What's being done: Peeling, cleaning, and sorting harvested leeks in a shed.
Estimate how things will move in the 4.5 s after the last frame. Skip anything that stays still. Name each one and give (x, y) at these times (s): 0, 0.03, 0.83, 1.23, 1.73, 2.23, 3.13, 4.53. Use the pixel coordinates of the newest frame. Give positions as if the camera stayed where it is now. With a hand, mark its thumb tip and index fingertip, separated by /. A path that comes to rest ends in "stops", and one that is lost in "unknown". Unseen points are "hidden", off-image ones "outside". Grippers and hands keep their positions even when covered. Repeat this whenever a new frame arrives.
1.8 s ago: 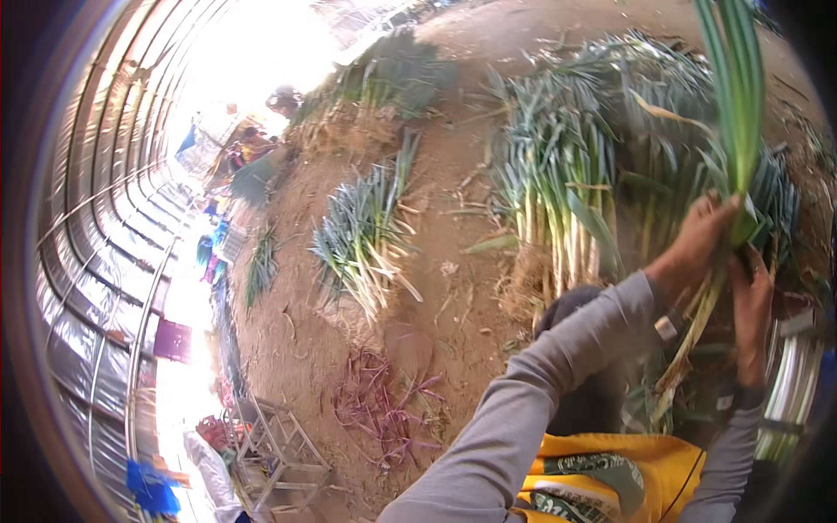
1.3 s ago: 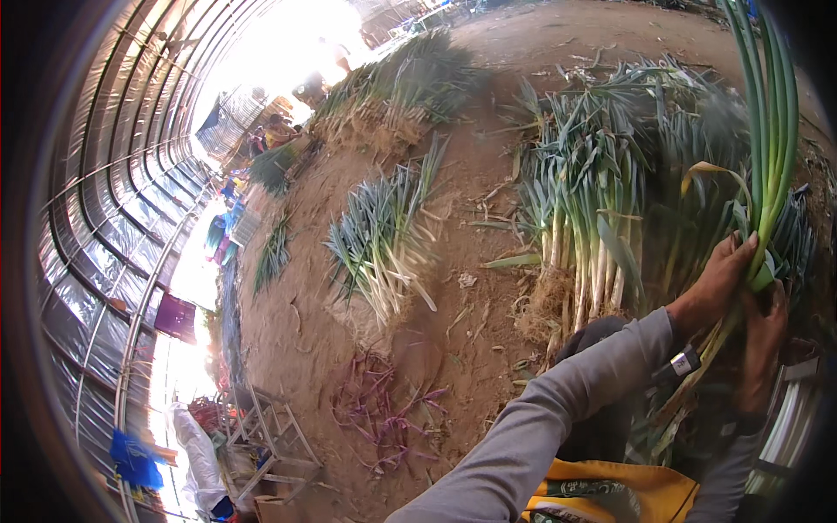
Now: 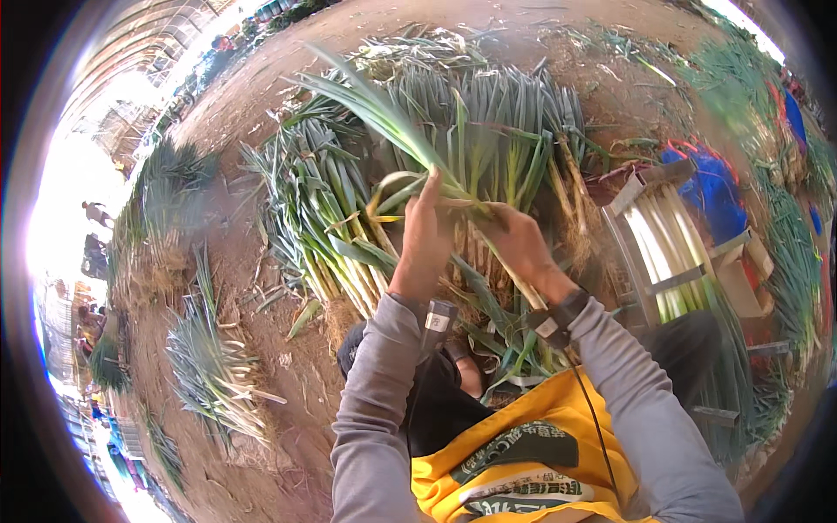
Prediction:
thick leek with long green leaves: (455, 192) (454, 190) (462, 199) (422, 198) (382, 190) (435, 198) (442, 193) (429, 204)
left hand: (444, 178)/(450, 178) (440, 177)/(452, 179) (440, 165)/(457, 160) (399, 151)/(407, 145) (366, 165)/(361, 151) (413, 151)/(411, 137) (430, 159)/(423, 151) (400, 154)/(401, 143)
right hand: (475, 223)/(479, 203) (479, 220)/(479, 205) (477, 216)/(478, 209) (489, 274)/(495, 258) (532, 353)/(530, 336) (445, 215)/(447, 201) (465, 225)/(469, 212) (463, 247)/(467, 233)

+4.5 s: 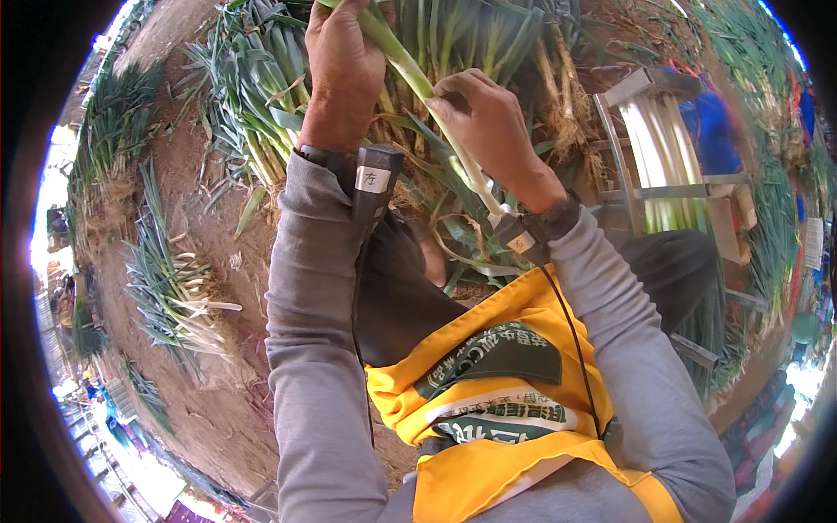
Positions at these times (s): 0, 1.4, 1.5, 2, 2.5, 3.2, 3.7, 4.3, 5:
thick leek with long green leaves: (392, 50) (333, 45) (305, 56) (305, 45) (286, 39) (311, 71) (272, 102) (397, 29) (376, 25)
left hand: outside (288, 7)/outside (246, 22)/(269, 11) (241, 6)/outside (241, 46)/(240, 34) (261, 42)/(267, 43) (247, 83)/(232, 86) (297, 12)/(323, 5) outside
right hand: (433, 105)/(440, 90) (491, 180)/(488, 180) (485, 188)/(488, 190) (524, 201)/(527, 199) (483, 180)/(483, 134) (478, 158)/(459, 145) (533, 247)/(522, 240) (482, 55)/(457, 58) (502, 121)/(501, 109)

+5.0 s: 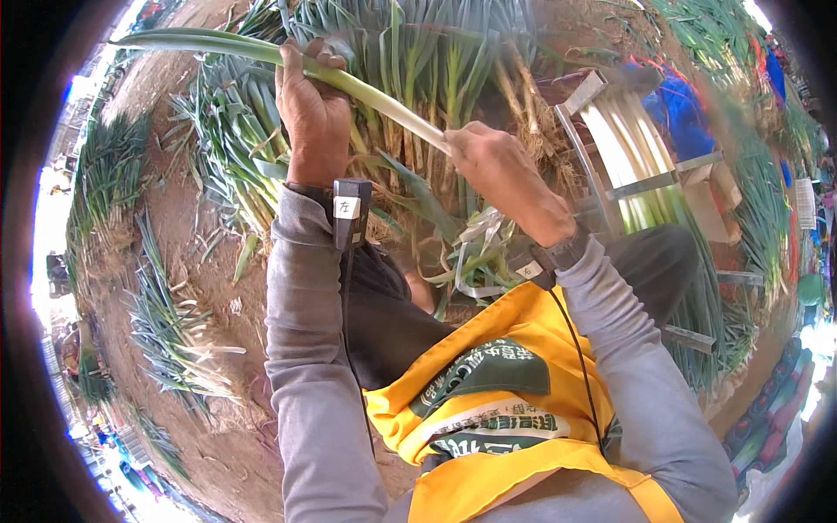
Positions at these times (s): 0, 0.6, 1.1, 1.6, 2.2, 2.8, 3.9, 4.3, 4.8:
thick leek with long green leaves: (333, 77) (324, 94) (305, 90) (308, 104) (307, 95) (291, 100) (782, 109) (812, 187) (675, 205)
left hand: (281, 53)/(296, 41) (263, 58)/(276, 52) (235, 60)/(249, 54) (225, 71)/(243, 59) (250, 55)/(289, 23) (221, 63)/(239, 52) (488, 71)/(495, 76) (447, 62)/(459, 64) (448, 72)/(456, 74)
right hand: (458, 149)/(456, 138) (464, 146)/(461, 147) (496, 216)/(497, 204) (461, 192)/(458, 178) (470, 175)/(462, 181) (485, 261)/(488, 251) (770, 103)/(762, 100) (807, 178)/(811, 175) (670, 214)/(674, 214)

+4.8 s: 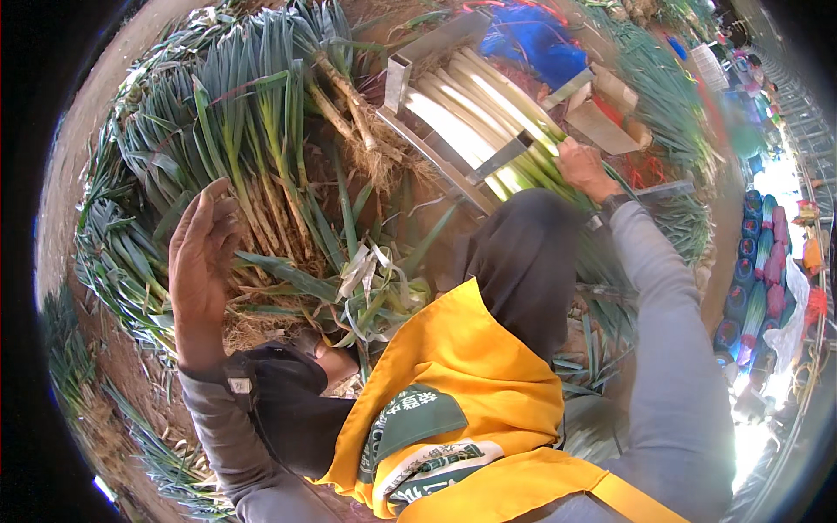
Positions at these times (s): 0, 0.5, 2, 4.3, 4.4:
thin leek with green leaves: hidden hidden (191, 270) (154, 216) (152, 216)
left hand: (204, 195)/(222, 179) (164, 209)/(184, 189) (166, 222)/(186, 207) (130, 219)/(146, 199) (128, 221)/(144, 199)
right hand: (558, 158)/(564, 155) (553, 86)/(554, 82) (262, 350)/(258, 336) (221, 249)/(225, 246) (217, 252)/(223, 249)

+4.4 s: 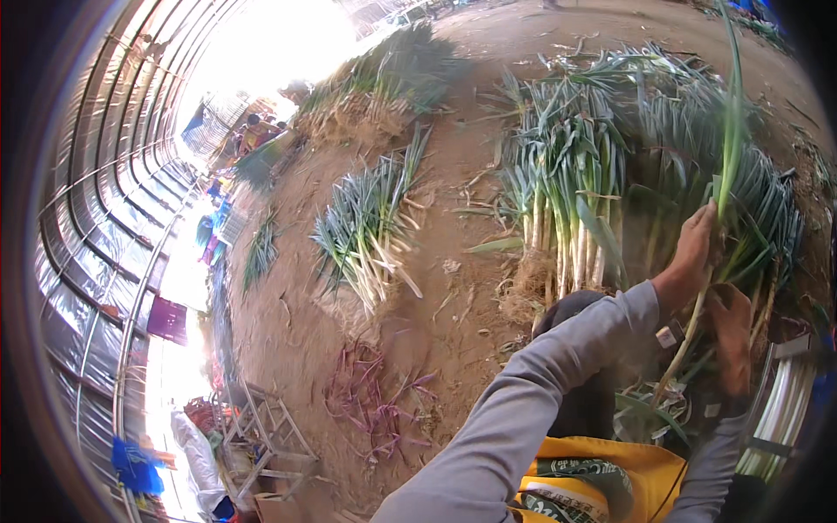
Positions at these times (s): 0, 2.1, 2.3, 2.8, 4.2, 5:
thin leek with green leaves: (718, 222) (696, 232) (691, 230) (696, 240) (661, 202) (698, 238)
left hand: (710, 198)/(723, 209) (675, 161)/(703, 167) (685, 167)/(705, 165) (694, 179)/(695, 185) (650, 141)/(651, 150) (707, 189)/(709, 192)
right hand: (709, 291)/(706, 293) (689, 295)/(692, 291) (689, 299)/(694, 294) (693, 315)/(703, 306) (673, 379)/(677, 372) (690, 302)/(695, 292)

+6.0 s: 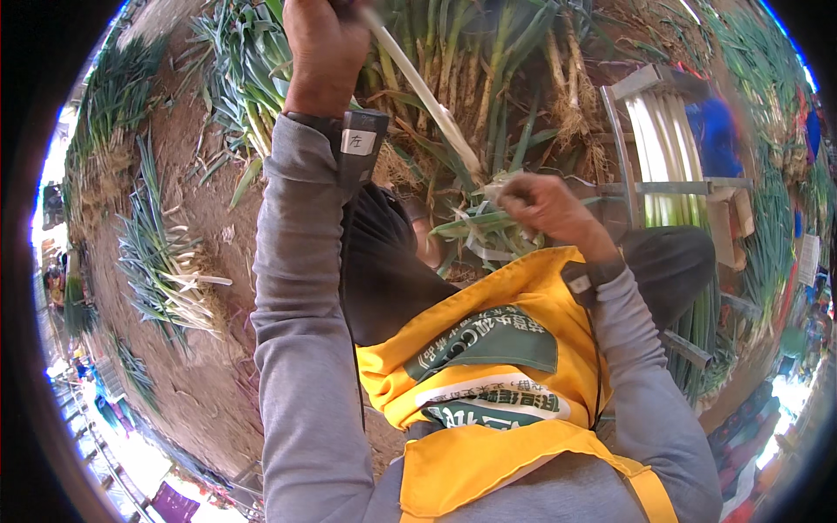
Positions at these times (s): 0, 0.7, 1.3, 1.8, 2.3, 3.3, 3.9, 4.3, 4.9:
thin leek with green leaves: (368, 16) (334, 11) (359, 28) (361, 20) (365, 28) hidden (160, 260) stops
leek with dirty brown stalk: hidden hidden hidden hidden hidden hidden (437, 24) (446, 20) outside
left hand: outside outside outside outside outside (163, 169)/(163, 164) (349, 5)/(365, 5) (362, 2)/(381, 0) (398, 2)/(414, 13)
right hand: (509, 194)/(504, 195) (479, 216)/(474, 206) (444, 114)/(446, 110) (454, 119)/(458, 119) (510, 129)/(516, 94) (474, 179)/(480, 181) (452, 109)/(462, 102) (443, 117)/(462, 99) (492, 104)/(477, 99)

